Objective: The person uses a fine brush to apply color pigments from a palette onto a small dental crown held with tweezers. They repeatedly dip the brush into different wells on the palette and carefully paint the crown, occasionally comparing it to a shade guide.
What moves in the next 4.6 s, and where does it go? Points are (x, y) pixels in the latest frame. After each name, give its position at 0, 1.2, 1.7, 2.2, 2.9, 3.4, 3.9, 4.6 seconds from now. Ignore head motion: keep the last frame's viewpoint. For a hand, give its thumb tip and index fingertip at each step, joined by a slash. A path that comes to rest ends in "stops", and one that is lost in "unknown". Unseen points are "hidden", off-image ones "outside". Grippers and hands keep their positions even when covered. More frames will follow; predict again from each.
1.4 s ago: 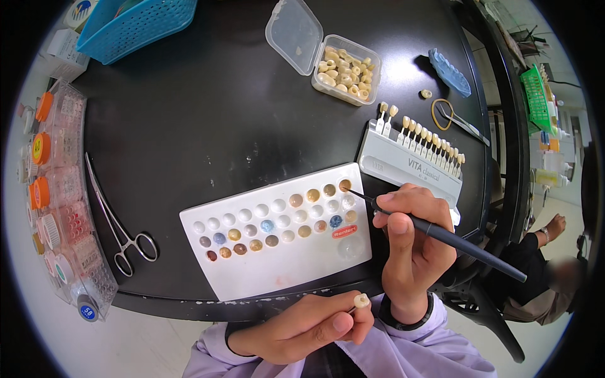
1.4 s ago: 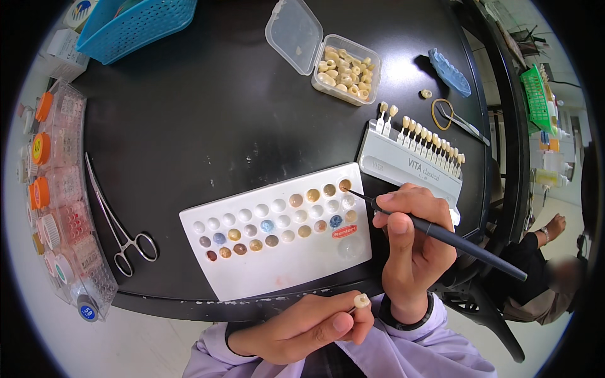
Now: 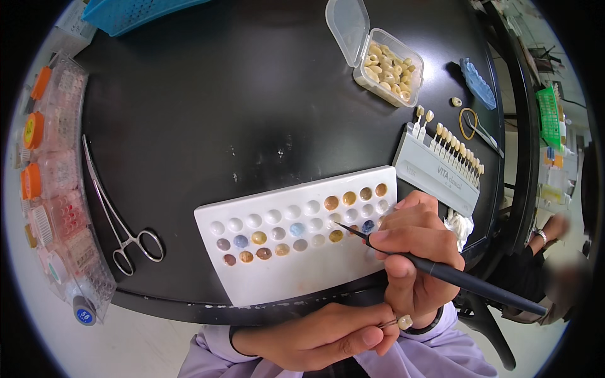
fine brush with dark handle: (441, 271) (438, 272) (474, 235) (469, 226) (437, 277) (429, 286) (422, 288) (424, 281)
metal tweezers: (386, 325) (386, 329) (385, 328) (386, 330) (388, 332) (393, 331) (400, 333) (398, 334)
small ivory dental crown: (405, 322) (407, 329) (404, 329) (406, 330) (409, 331) (417, 332) (425, 334) (424, 335)
right hand: (363, 259)/(382, 238) (354, 265)/(374, 237) (447, 225)/(444, 209) (434, 219)/(434, 201) (368, 254)/(383, 236) (371, 278)/(381, 237) (355, 278)/(374, 233) (356, 282)/(378, 232)

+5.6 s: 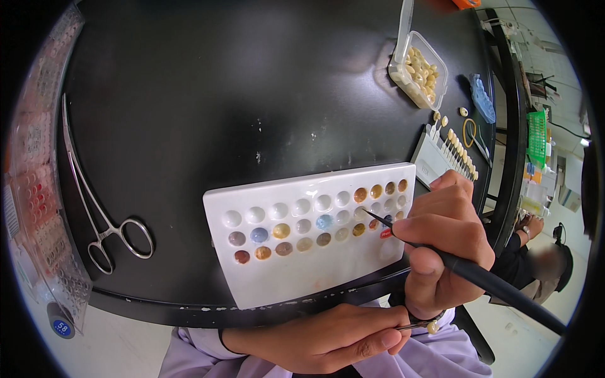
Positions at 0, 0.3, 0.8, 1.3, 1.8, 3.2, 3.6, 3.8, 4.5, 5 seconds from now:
fine brush with dark handle: (465, 269) (468, 272) (466, 271) (467, 261) (515, 241) (458, 265) (460, 275) (461, 268) (464, 266) (461, 276)
right hand: (404, 276)/(411, 224) (408, 286)/(413, 230) (403, 284)/(409, 229) (399, 268)/(416, 220) (522, 239)/(495, 207) (403, 250)/(417, 231) (411, 271)/(418, 234) (414, 264)/(418, 231) (410, 261)/(416, 225) (403, 269)/(414, 228)

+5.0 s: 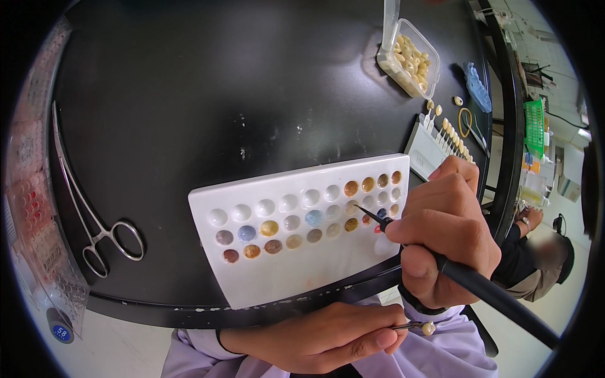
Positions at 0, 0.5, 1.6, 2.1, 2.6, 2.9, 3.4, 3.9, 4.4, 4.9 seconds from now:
fine brush with dark handle: (457, 273) (461, 267) (460, 261) (464, 260) (464, 259) (462, 256) (455, 277) (462, 267) stops
right hand: (394, 267)/(405, 222) (387, 275)/(406, 220) (389, 272)/(407, 215) (403, 278)/(410, 216) (405, 280)/(410, 211) (400, 276)/(409, 210) (388, 290)/(407, 222) (409, 295)/(411, 221) (392, 272)/(410, 224) (412, 285)/(406, 220)

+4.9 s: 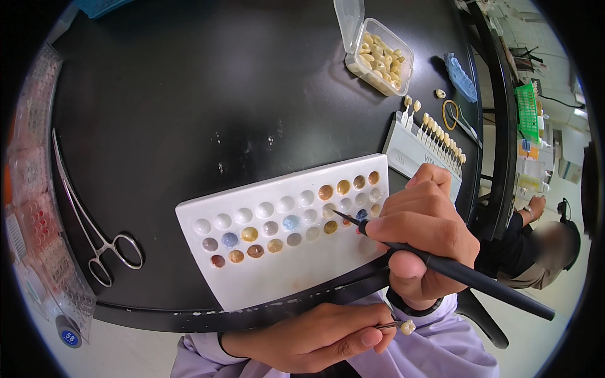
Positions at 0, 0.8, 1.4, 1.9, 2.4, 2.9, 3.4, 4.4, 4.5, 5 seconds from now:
fine brush with dark handle: (443, 266) (441, 258) (436, 266) (438, 268) (436, 278) (439, 268) (449, 270) (447, 258) (445, 257) (454, 218)
metal tweezers: (386, 325) (392, 323) (390, 324) (390, 325) (392, 326) (391, 326) (387, 326) (386, 326) (386, 326) (354, 285)
small ivory dental crown: (407, 327) (414, 323) (412, 325) (413, 326) (416, 326) (413, 327) (409, 328) (409, 328) (409, 328) (354, 264)
left hand: (379, 337)/(379, 344) (381, 337)/(384, 341) (377, 338)/(382, 343) (377, 338)/(382, 343) (380, 339)/(385, 344) (378, 338)/(380, 345) (379, 340)/(381, 345) (379, 337)/(380, 345) (379, 337)/(379, 345) (350, 301)/(362, 319)
right hand: (384, 284)/(381, 220) (405, 267)/(401, 229) (399, 253)/(404, 234) (399, 271)/(402, 229) (378, 266)/(386, 228) (385, 278)/(384, 227) (369, 292)/(389, 222) (377, 292)/(390, 219) (379, 292)/(389, 218) (476, 229)/(452, 199)

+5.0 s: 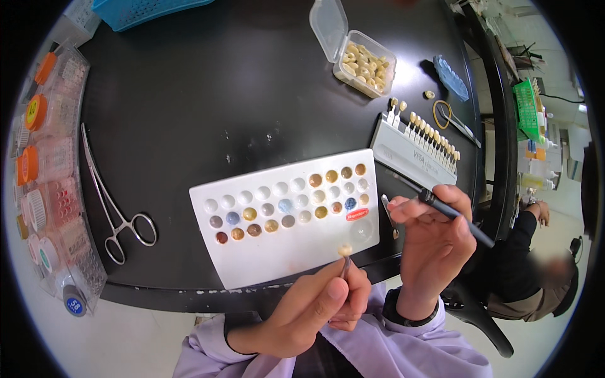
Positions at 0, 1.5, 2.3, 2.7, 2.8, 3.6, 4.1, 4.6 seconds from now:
fine brush with dark handle: (442, 207) (450, 249) stops
metal tweezers: (345, 269) (393, 249) stops
small ivory dental crown: (345, 249) (386, 225) (385, 225) (386, 227) (389, 228) (388, 227) (389, 229) (384, 229)
left hand: (338, 281)/(354, 307) (396, 255)/(401, 271) (395, 254)/(405, 265) (397, 255)/(405, 267) (398, 256)/(406, 265) (398, 258)/(404, 265) (398, 258)/(406, 263) (394, 256)/(399, 278)
right hand: (465, 216)/(440, 190) (431, 254)/(451, 230) (432, 252)/(447, 229) (432, 255)/(449, 231) (434, 255)/(451, 231) (432, 254)/(448, 233) (435, 254)/(445, 232) (432, 256)/(443, 235)

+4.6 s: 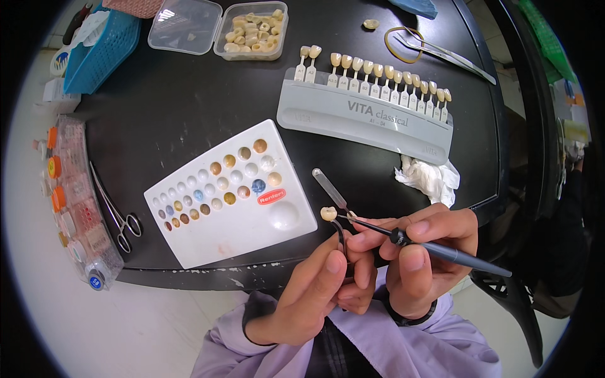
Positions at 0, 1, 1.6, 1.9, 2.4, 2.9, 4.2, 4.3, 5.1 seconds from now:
small ivory dental crown: (328, 214) (327, 211) (337, 209) (339, 210) (341, 207) (349, 203) (322, 202) stops
left hand: (328, 249)/(364, 276) (326, 250)/(362, 276) (328, 244)/(374, 251) (330, 245)/(373, 252) (332, 245)/(371, 256) (339, 247)/(369, 255) (316, 239)/(355, 270) (314, 239)/(351, 274) (315, 239)/(351, 273)
right hand: (395, 253)/(416, 222) (393, 250)/(412, 218) (401, 259)/(422, 224) (400, 257)/(422, 221) (405, 257)/(428, 223) (407, 253)/(430, 223) (416, 255)/(436, 224) (399, 258)/(421, 228) (382, 247)/(409, 221)

